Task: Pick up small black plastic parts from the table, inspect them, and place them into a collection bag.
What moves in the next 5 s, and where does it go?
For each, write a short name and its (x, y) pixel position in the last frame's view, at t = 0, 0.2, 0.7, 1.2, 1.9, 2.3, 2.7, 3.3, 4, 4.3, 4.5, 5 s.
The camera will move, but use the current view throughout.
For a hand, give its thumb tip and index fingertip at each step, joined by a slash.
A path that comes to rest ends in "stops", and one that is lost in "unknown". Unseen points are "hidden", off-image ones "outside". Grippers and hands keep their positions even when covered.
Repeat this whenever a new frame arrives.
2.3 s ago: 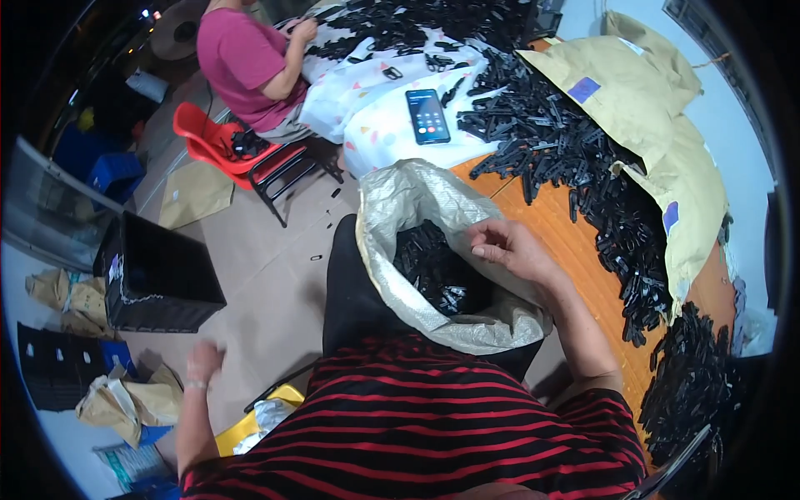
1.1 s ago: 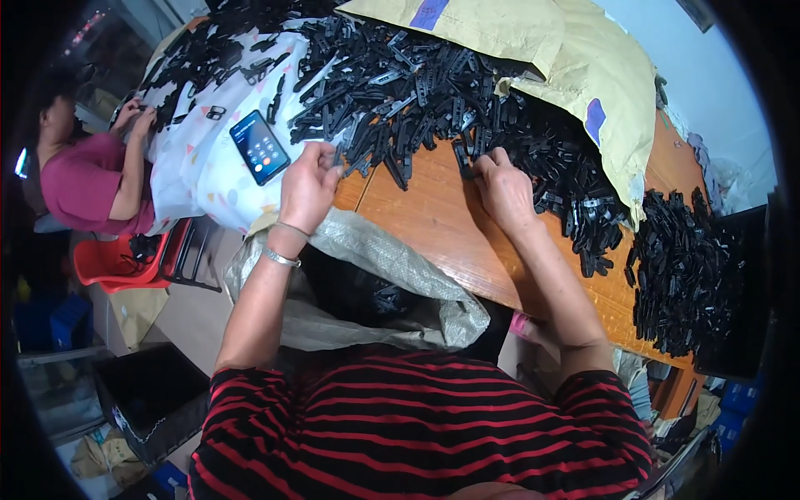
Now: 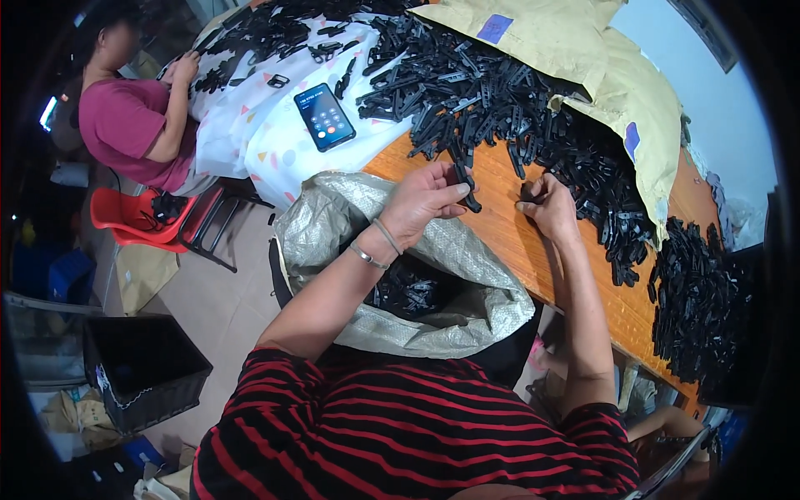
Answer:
long black plastic clip part: (465, 187) (465, 190) (459, 188) (450, 183) (431, 212) hidden hidden hidden hidden hidden hidden hidden
short black plastic clip part: (530, 194) (508, 193) (476, 188) (460, 188) (438, 216) hidden hidden hidden hidden hidden hidden hidden
long black plastic clip part: hidden hidden hidden hidden (461, 163) (461, 163) (461, 163) (455, 179) (499, 182) (487, 187) (476, 185) (474, 184)
short black plastic clip part: hidden hidden hidden hidden hidden hidden (551, 206) (516, 216) (512, 184) (501, 187) (506, 184) (488, 191)
left hand: (464, 184)/(467, 173) (465, 189)/(465, 177) (463, 195)/(463, 176) (465, 200)/(462, 174) (447, 226)/(449, 204) (399, 271)/(395, 263) (450, 164)/(456, 157) (447, 171)/(454, 168) (495, 188)/(494, 183) (489, 196)/(486, 181) (476, 189)/(475, 179) (477, 196)/(480, 176)
right hand: (521, 204)/(537, 196) (499, 201)/(519, 199) (475, 197)/(480, 187) (465, 203)/(477, 194) (435, 223)/(449, 204) (498, 231)/(504, 219) (552, 212)/(557, 200) (526, 212)/(527, 208) (502, 196)/(508, 180) (494, 199)/(500, 179) (499, 197)/(505, 179) (488, 205)/(491, 185)

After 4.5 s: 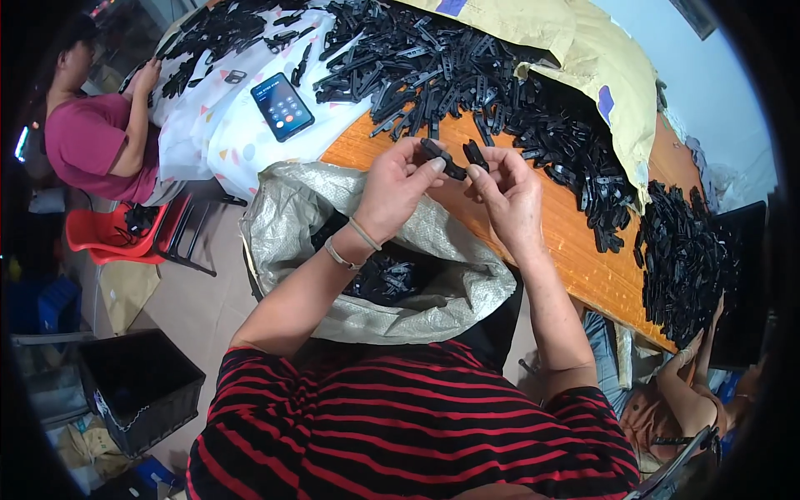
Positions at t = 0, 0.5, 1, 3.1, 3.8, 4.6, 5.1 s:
short black plastic clip part: (475, 156) (457, 165) (452, 176) hidden hidden hidden hidden
long black plastic clip part: hidden hidden hidden (438, 143) (424, 150) (430, 157) (380, 194)
short black plastic clip part: hidden hidden hidden (470, 155) (445, 155) (438, 158) (389, 198)
left hand: (444, 164)/(442, 154) (445, 171)/(446, 149) (455, 193)/(451, 168) (418, 139)/(423, 132) (431, 161)/(431, 137) (439, 167)/(440, 142) (397, 204)/(394, 184)
right hand: (469, 170)/(474, 151) (457, 179)/(459, 158) (440, 194)/(454, 161) (475, 164)/(479, 151) (451, 166)/(450, 150) (437, 171)/(447, 139) (390, 220)/(414, 205)

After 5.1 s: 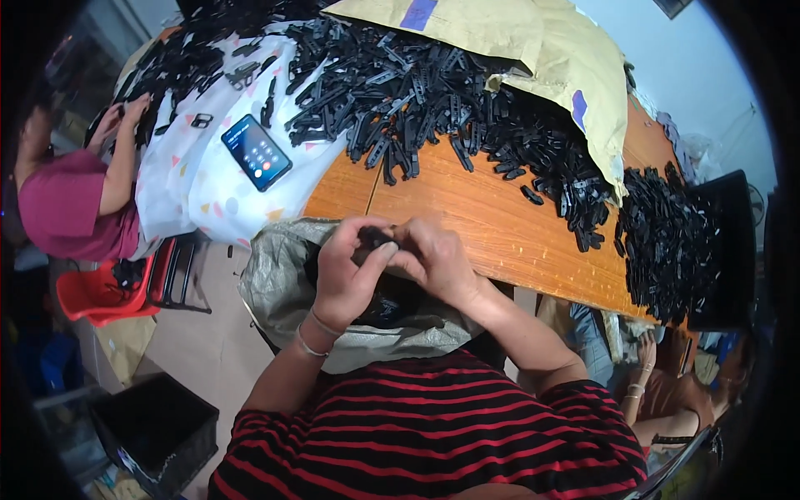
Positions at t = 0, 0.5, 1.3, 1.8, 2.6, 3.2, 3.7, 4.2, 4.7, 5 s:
long black plastic clip part: hidden hidden (372, 149) (378, 162) (410, 195) (412, 193) (425, 210) (385, 235) hidden hidden
short black plastic clip part: hidden (515, 177) (474, 198) (486, 213) (432, 199) (429, 201) (435, 213) (402, 245) hidden hidden
left hand: (389, 246)/(383, 226) (369, 246)/(370, 229) (370, 158)/(367, 145) (370, 167)/(365, 158) (421, 207)/(413, 179) (429, 212)/(416, 171) (429, 224)/(428, 191) (404, 240)/(402, 218) (377, 210)/(370, 201) (385, 181)/(376, 175)
right hand: (384, 260)/(404, 242) (522, 184)/(523, 175) (470, 189)/(477, 178) (481, 220)/(480, 203) (435, 207)/(441, 193) (432, 210)/(440, 194) (418, 228)/(434, 203) (397, 265)/(411, 238) (491, 174)/(491, 163) (488, 173)/(490, 163)

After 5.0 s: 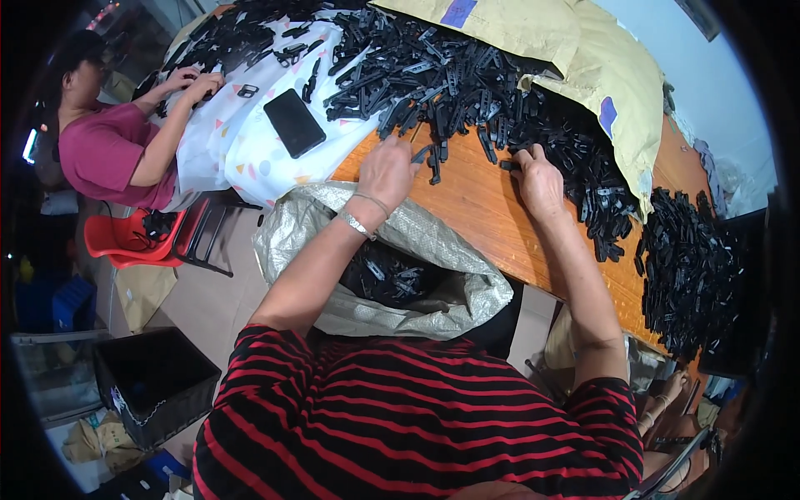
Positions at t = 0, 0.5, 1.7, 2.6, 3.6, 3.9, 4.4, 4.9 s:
long black plastic clip part: (421, 155) (417, 149) (430, 173) hidden hidden hidden hidden hidden
short black plastic clip part: (510, 165) (456, 163) (444, 179) hidden hidden hidden hidden hidden
long black plastic clip part: (435, 167) (435, 167) (435, 167) (435, 167) (436, 154) (438, 153) (451, 161) (448, 165)
short black plastic clip part: hidden (526, 166) (526, 166) (526, 166) (501, 184) (493, 182) (473, 180) (468, 172)
left hand: (414, 164)/(405, 157) (427, 162)/(422, 143) (437, 188)/(441, 146) (385, 245)/(391, 236) (431, 169)/(422, 152) (444, 172)/(446, 158) (454, 181)/(458, 165) (454, 180)/(455, 165)
right hand: (516, 171)/(519, 161) (459, 175)/(462, 163) (435, 187)/(450, 164) (411, 258)/(422, 240) (499, 193)/(502, 178) (496, 187)/(498, 172) (468, 187)/(471, 172) (469, 182)/(469, 167)

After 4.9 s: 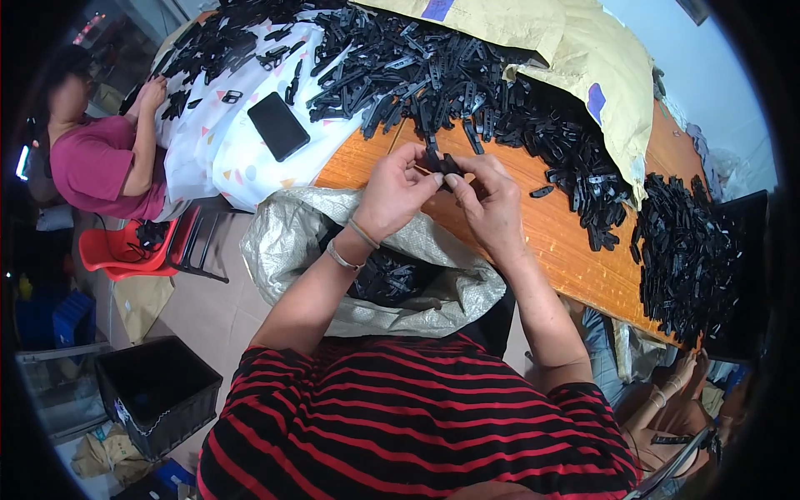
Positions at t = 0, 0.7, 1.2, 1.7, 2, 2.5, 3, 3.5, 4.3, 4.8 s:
long black plastic clip part: (432, 161) (435, 173) (388, 215) hidden hidden hidden hidden hidden hidden hidden
short black plastic clip part: (451, 167) (444, 176) (396, 212) hidden hidden hidden hidden hidden hidden hidden
long black plastic clip part: hidden hidden hidden hidden hidden (432, 134) (432, 153) (428, 150) (423, 166) hidden
short black plastic clip part: (541, 191) (541, 191) (541, 191) (537, 193) (535, 202) (499, 180) (453, 150) (446, 154) (434, 169) hidden
left hand: (439, 176)/(440, 161) (444, 186)/(439, 165) (395, 222)/(390, 220) (407, 139)/(417, 130) (416, 125)/(427, 120) (430, 137)/(429, 129) (439, 157)/(442, 141) (432, 157)/(436, 131) (431, 180)/(434, 148) (377, 219)/(383, 215)
right hand: (455, 177)/(454, 161) (439, 187)/(449, 164) (429, 234)/(438, 215) (542, 200)/(546, 188) (534, 211)/(541, 197) (498, 189)/(504, 177) (452, 162)/(453, 147) (455, 164)/(454, 149) (424, 183)/(437, 166) (491, 211)/(498, 205)

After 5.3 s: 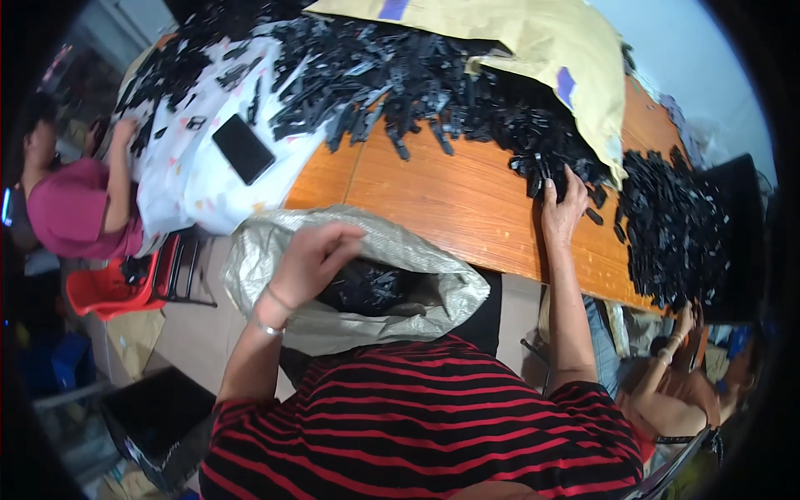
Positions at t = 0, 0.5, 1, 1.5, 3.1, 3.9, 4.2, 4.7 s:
long black plastic clip part: (399, 145) (399, 145) (388, 157) (391, 162) (388, 194) hidden hidden hidden
short black plastic clip part: hidden hidden (456, 182) (455, 183) (405, 191) hidden hidden hidden
left hand: (353, 245)/(355, 232) (388, 145)/(397, 135) (390, 169)/(382, 161) (392, 168)/(387, 161) (404, 198)/(399, 178) (336, 166)/(330, 153) (347, 133)/(341, 123) (353, 146)/(346, 138)
right hand: (549, 181)/(567, 166) (486, 167)/(494, 145) (456, 192)/(461, 181) (453, 186)/(457, 168) (407, 201)/(415, 175) (430, 182)/(437, 172) (442, 183)/(445, 173) (450, 193)/(450, 179)

